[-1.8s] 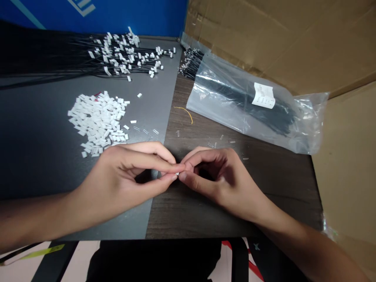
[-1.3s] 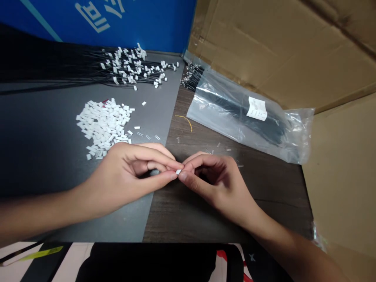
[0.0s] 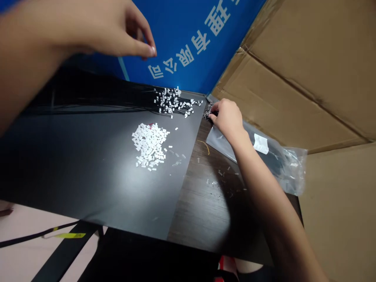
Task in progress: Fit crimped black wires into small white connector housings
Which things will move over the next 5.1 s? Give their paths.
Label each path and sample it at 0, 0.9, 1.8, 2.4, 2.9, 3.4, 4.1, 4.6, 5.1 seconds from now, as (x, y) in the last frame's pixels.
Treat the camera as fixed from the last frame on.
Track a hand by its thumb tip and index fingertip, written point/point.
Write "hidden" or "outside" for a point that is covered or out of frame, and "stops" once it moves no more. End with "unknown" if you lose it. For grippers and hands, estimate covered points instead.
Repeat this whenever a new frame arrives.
small white connector housing: (176, 128) hidden hidden (193, 184) (192, 178) (191, 179) hidden hidden hidden
thin black crimped wire: hidden hidden (226, 98) (226, 128) (228, 175) (225, 193) (225, 194) (224, 190) (222, 194)
left hand: (155, 41)/(149, 52) (177, 129)/(176, 131) (191, 165)/(192, 165) (197, 192)/(196, 191) (195, 180)/(194, 179) (198, 187)/(196, 183) (199, 186)/(194, 187) (199, 189)/(197, 186) (198, 187)/(197, 187)
right hand: (212, 115)/(209, 114) (216, 113)/(208, 112) (231, 81)/(225, 79) unknown

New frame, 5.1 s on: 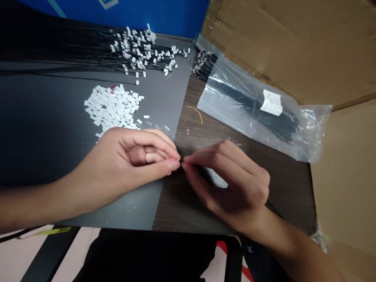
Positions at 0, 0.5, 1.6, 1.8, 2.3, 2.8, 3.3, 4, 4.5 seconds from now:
small white connector housing: hidden hidden (178, 158) (178, 157) (180, 159) (181, 161) (181, 167) stops
thin black crimped wire: (216, 173) (220, 175) (187, 160) (211, 167) (220, 178) (221, 177) (270, 198) stops
left hand: (182, 167)/(180, 168) (180, 162)/(183, 165) (189, 164)/(186, 161) (189, 166)/(187, 157) (187, 167)/(187, 160) (192, 168)/(187, 163) (185, 166)/(191, 167) (184, 166)/(193, 170) (180, 167)/(191, 170)
right hand: (189, 160)/(184, 170) (183, 165)/(184, 170) (168, 166)/(185, 172) (167, 169)/(186, 172) (181, 166)/(184, 174) (183, 166)/(184, 175) (174, 179)/(187, 179) (165, 181)/(193, 180) (164, 179)/(188, 180)

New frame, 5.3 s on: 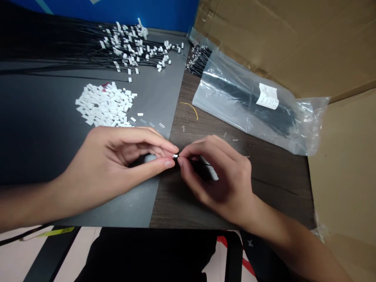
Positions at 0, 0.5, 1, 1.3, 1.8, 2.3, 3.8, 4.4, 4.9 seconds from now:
thin black crimped wire: (208, 164) (192, 166) (177, 167) (179, 156) (180, 156) (182, 164) (176, 160) (175, 158) (173, 158)
left hand: (175, 161)/(181, 157) (176, 162)/(179, 170) (174, 166)/(177, 170) (179, 159)/(178, 155) (174, 155)/(176, 156) (178, 169)/(180, 170) (177, 166)/(179, 168) (185, 168)/(178, 169) (177, 169)/(176, 169)
right hand: (183, 156)/(178, 168) (175, 169)/(177, 176) (173, 181)/(182, 184) (172, 167)/(179, 168) (167, 167)/(174, 167) (178, 166)/(204, 188) (164, 162)/(185, 192) (161, 163)/(179, 194) (160, 168)/(180, 197)

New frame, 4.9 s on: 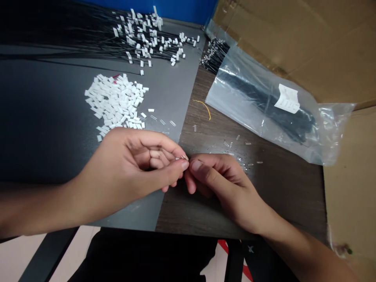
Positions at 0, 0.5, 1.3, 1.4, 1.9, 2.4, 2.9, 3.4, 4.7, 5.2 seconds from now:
thin black crimped wire: (188, 160) (190, 162) (192, 160) (191, 156) (192, 159) (190, 156) (190, 159) (190, 161) (199, 155) (194, 157)
left hand: (190, 171)/(190, 172) (189, 170)/(188, 171) (199, 163)/(191, 152) (199, 160)/(192, 147) (188, 160)/(186, 165) (188, 162)/(179, 172) (190, 165)/(183, 171) (193, 168)/(188, 168) (192, 162)/(195, 152) (187, 159)/(189, 160)
right hand: (174, 170)/(193, 202) (182, 175)/(191, 194) (190, 163)/(191, 173) (189, 161)/(192, 172) (187, 166)/(201, 180) (197, 157)/(193, 166) (197, 163)/(189, 170) (190, 171)/(188, 174) (175, 168)/(203, 172) (170, 172)/(199, 170)

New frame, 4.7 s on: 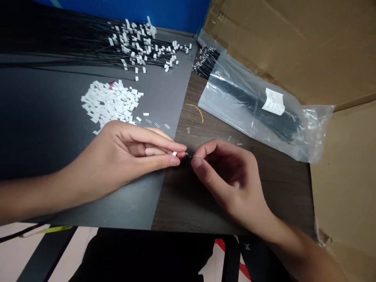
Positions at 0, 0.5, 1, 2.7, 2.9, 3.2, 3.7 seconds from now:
small white connector housing: (175, 154) (175, 153) (176, 153) hidden hidden (169, 164) (176, 159)
thin black crimped wire: (190, 156) (185, 158) (186, 157) (193, 152) (194, 151) (183, 164) (182, 165)
left hand: (184, 163)/(187, 153) (179, 159)/(181, 161) (181, 159)/(183, 154) unknown
right hand: (167, 168)/(194, 171) (162, 172)/(191, 169) (169, 172)/(193, 171) (175, 159)/(199, 165) (175, 161)/(199, 165) (163, 180)/(191, 176) (167, 182)/(193, 180)

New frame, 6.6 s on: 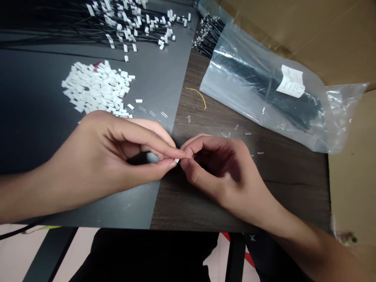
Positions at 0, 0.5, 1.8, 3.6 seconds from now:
small white connector housing: (177, 161) (178, 161) (158, 106) hidden
thin black crimped wire: (180, 160) (181, 160) (186, 143) hidden
left hand: (180, 161)/(188, 161) (182, 161)/(189, 160) (178, 118)/(170, 118) (139, 104)/(146, 113)
right hand: (167, 177)/(185, 172) (157, 171)/(184, 171) (164, 165)/(172, 160) outside

